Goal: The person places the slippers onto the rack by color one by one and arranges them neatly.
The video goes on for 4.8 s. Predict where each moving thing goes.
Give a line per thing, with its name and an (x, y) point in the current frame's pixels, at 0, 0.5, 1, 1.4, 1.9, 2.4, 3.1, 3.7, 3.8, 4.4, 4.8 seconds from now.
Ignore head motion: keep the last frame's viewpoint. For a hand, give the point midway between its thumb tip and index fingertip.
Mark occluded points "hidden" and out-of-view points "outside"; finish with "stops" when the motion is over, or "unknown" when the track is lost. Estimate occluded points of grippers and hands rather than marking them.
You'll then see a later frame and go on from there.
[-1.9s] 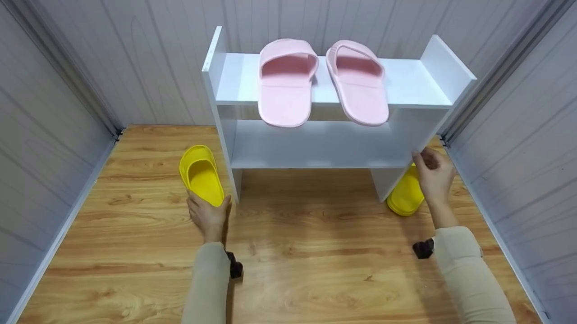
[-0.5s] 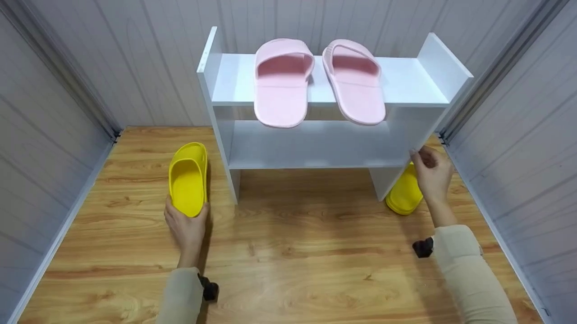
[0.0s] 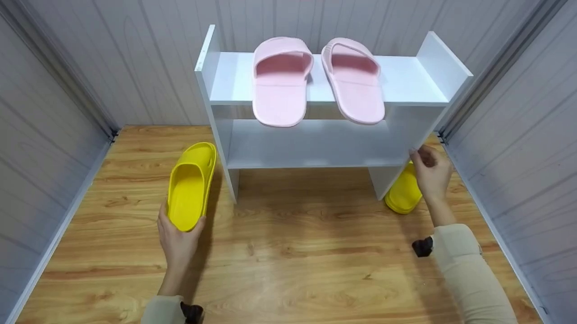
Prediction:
yellow slide slipper: (190, 185) (185, 199) (181, 212) (168, 219) (199, 219) (235, 205) (267, 179) (268, 166) (268, 164) (268, 152) (267, 150)
left hand: (182, 208) (170, 224) (157, 239) (136, 251) (160, 248) (199, 230) (240, 205) (250, 186) (252, 183) (260, 171) (262, 166)

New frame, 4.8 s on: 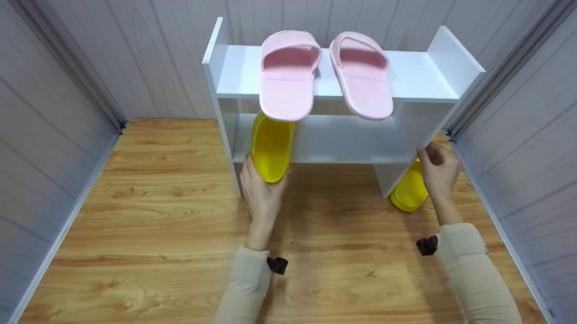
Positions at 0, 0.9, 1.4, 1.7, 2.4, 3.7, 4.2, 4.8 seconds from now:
left hand: (268, 160) (270, 160) (270, 161) (249, 155) (224, 130) stops
right hand: (418, 144) (418, 143) (418, 144) (417, 145) (438, 155) (421, 185) (417, 187) (411, 189)

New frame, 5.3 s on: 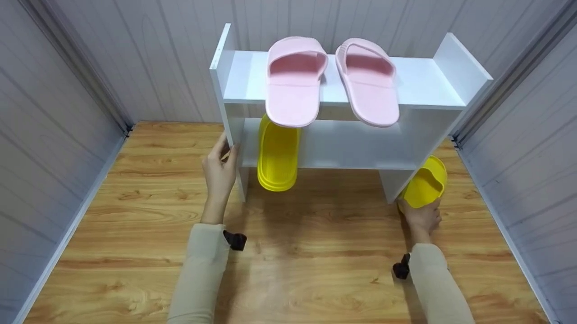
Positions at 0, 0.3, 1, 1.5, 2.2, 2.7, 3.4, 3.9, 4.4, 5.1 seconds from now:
yellow slide slipper: (426, 184) (428, 185) (436, 188) (438, 190) (439, 191) (453, 192) (461, 209) (463, 218) (431, 204) (398, 174)
right hand: (418, 195) (425, 197) (445, 196) (449, 197) (451, 205) (472, 208) (496, 221) (505, 227) (476, 218) (430, 197)

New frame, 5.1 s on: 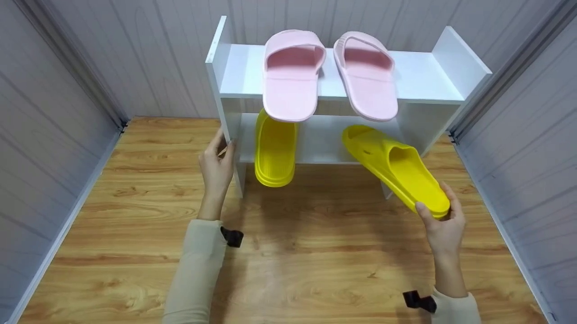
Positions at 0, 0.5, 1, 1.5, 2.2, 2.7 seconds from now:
yellow slide slipper: (397, 169) (382, 160) (368, 150) (355, 144) (348, 143) (348, 143)
right hand: (427, 192) (399, 184) (377, 172) (361, 166) (351, 165) (354, 164)

